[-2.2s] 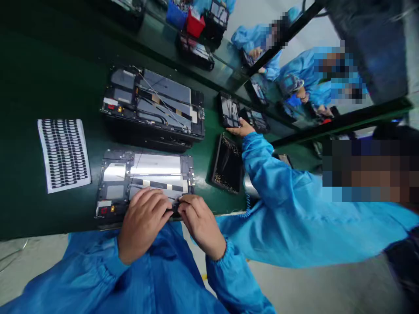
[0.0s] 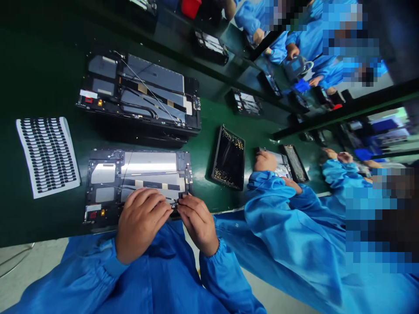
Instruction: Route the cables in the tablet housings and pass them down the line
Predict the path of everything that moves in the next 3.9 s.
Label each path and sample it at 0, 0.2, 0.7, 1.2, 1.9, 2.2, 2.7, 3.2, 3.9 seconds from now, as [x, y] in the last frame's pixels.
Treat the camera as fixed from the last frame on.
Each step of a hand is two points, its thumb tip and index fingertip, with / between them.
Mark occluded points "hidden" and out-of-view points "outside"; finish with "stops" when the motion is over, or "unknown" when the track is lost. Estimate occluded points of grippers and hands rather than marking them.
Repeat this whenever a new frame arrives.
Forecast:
black tablet housing: [139, 187] [140, 186] [140, 185] [142, 185] [139, 205] [146, 88] [129, 83] stops
left hand: [170, 207]/[170, 209] [170, 208]/[171, 209] [171, 206]/[170, 209] [153, 222]/[158, 217] [95, 253]/[43, 222] [96, 130]/[15, 34] outside/[21, 180] [15, 197]/[40, 177] [92, 233]/[97, 223]
right hand: [181, 213]/[175, 208] [181, 215]/[177, 208] [180, 216]/[176, 205] [174, 222]/[170, 208] [184, 226]/[199, 207] [189, 151]/[213, 117] [55, 226]/[44, 227] [25, 205]/[39, 202] [148, 227]/[141, 226]

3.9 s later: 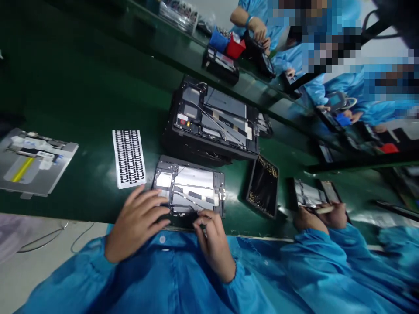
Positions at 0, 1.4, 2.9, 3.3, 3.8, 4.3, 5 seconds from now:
left hand: [166, 219]/[168, 212] [178, 215]/[180, 217] [120, 184]/[129, 173] [122, 186]/[130, 176] [126, 185]/[132, 174] [127, 185]/[133, 175] [183, 218]/[190, 215]
right hand: [199, 225]/[195, 223] [190, 221]/[187, 217] [151, 201]/[147, 196] [132, 183]/[133, 185] [194, 207]/[191, 210] [135, 182]/[136, 182] [219, 219]/[216, 219]

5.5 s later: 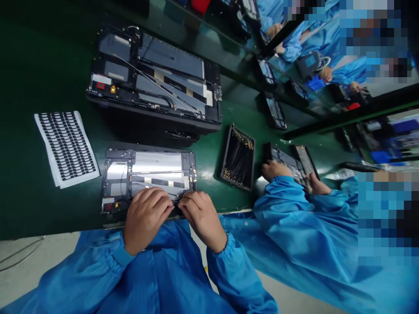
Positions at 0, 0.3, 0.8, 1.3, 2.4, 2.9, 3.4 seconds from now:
left hand: [172, 205]/[172, 206] [174, 204]/[174, 205] [176, 203]/[176, 205] [177, 203]/[177, 205] [175, 203]/[177, 205] [174, 203]/[178, 204] [138, 209]/[117, 178]
right hand: [179, 205]/[178, 206] [179, 205]/[178, 204] [184, 206]/[182, 205] [186, 204]/[182, 203] [185, 207]/[180, 203] [185, 213]/[184, 201] [187, 209]/[200, 188]

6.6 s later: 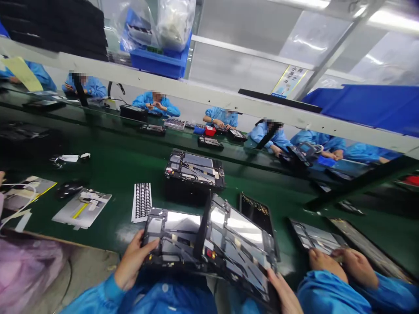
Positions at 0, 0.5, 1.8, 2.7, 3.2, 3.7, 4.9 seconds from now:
black tablet housing: [195, 168] [195, 168] [191, 147] [168, 146] stops
stack of black tablet housings: [194, 181] [194, 181] [190, 158] [135, 141] stops
black tablet housing: [174, 238] [184, 264] hidden hidden hidden hidden hidden
black tablet housing: [200, 203] [187, 237] [185, 249] [185, 249] [185, 249] [187, 242] [194, 218]
left hand: [157, 238]/[152, 223] [152, 235]/[151, 219] [172, 163]/[171, 161] [143, 207]/[148, 199] [146, 204]/[148, 196] [164, 256]/[171, 232] [180, 237]/[183, 232]

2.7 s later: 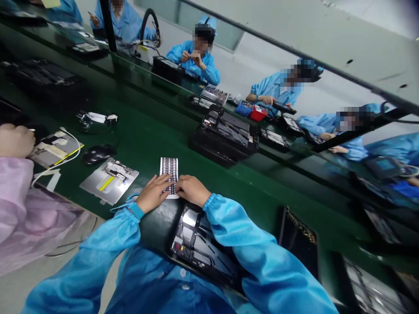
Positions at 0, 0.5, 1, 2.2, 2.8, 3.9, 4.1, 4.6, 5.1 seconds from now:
black tablet housing: [208, 249] [208, 249] [209, 237] [222, 216] [223, 215] [225, 213] [225, 213] [228, 218] [227, 214]
left hand: [169, 191]/[175, 183] [173, 190]/[176, 179] [193, 261]/[205, 238] [211, 242]/[217, 239] [210, 239]/[217, 239] [218, 235]/[220, 236] [218, 234]/[220, 237] [204, 229]/[209, 225] [166, 192]/[173, 182]
right hand: [179, 192]/[177, 193] [178, 184]/[177, 186] [243, 275]/[242, 277] [224, 242]/[219, 239] [223, 239]/[219, 238] [228, 241]/[224, 237] [228, 241]/[224, 237] [220, 252]/[221, 236] [174, 189]/[174, 190]

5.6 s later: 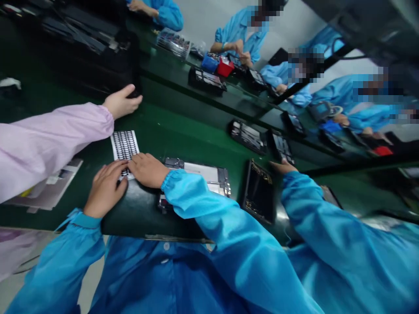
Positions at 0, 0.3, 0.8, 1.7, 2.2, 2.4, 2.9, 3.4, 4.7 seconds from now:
black tablet housing: [195, 185] [195, 185] [191, 185] [191, 185] [192, 185] [193, 185] [193, 185] [197, 185] [193, 151]
black tablet housing: [247, 137] [247, 137] [247, 137] [247, 137] [247, 137] [247, 137] [247, 137] [247, 137] [211, 113]
left hand: [126, 176]/[130, 164] [137, 179]/[137, 169] [216, 209]/[217, 210] [217, 207]/[216, 210] [217, 208]/[217, 209] [217, 207]/[217, 209] [216, 207]/[217, 209] [203, 207]/[205, 195] [190, 109]/[186, 104]
right hand: [128, 165]/[131, 165] [224, 191]/[219, 191] [225, 213]/[219, 210] [224, 211]/[219, 208] [226, 211]/[223, 208] [226, 211]/[223, 209] [227, 213]/[222, 206] [224, 218]/[231, 202] [224, 127]/[226, 127]

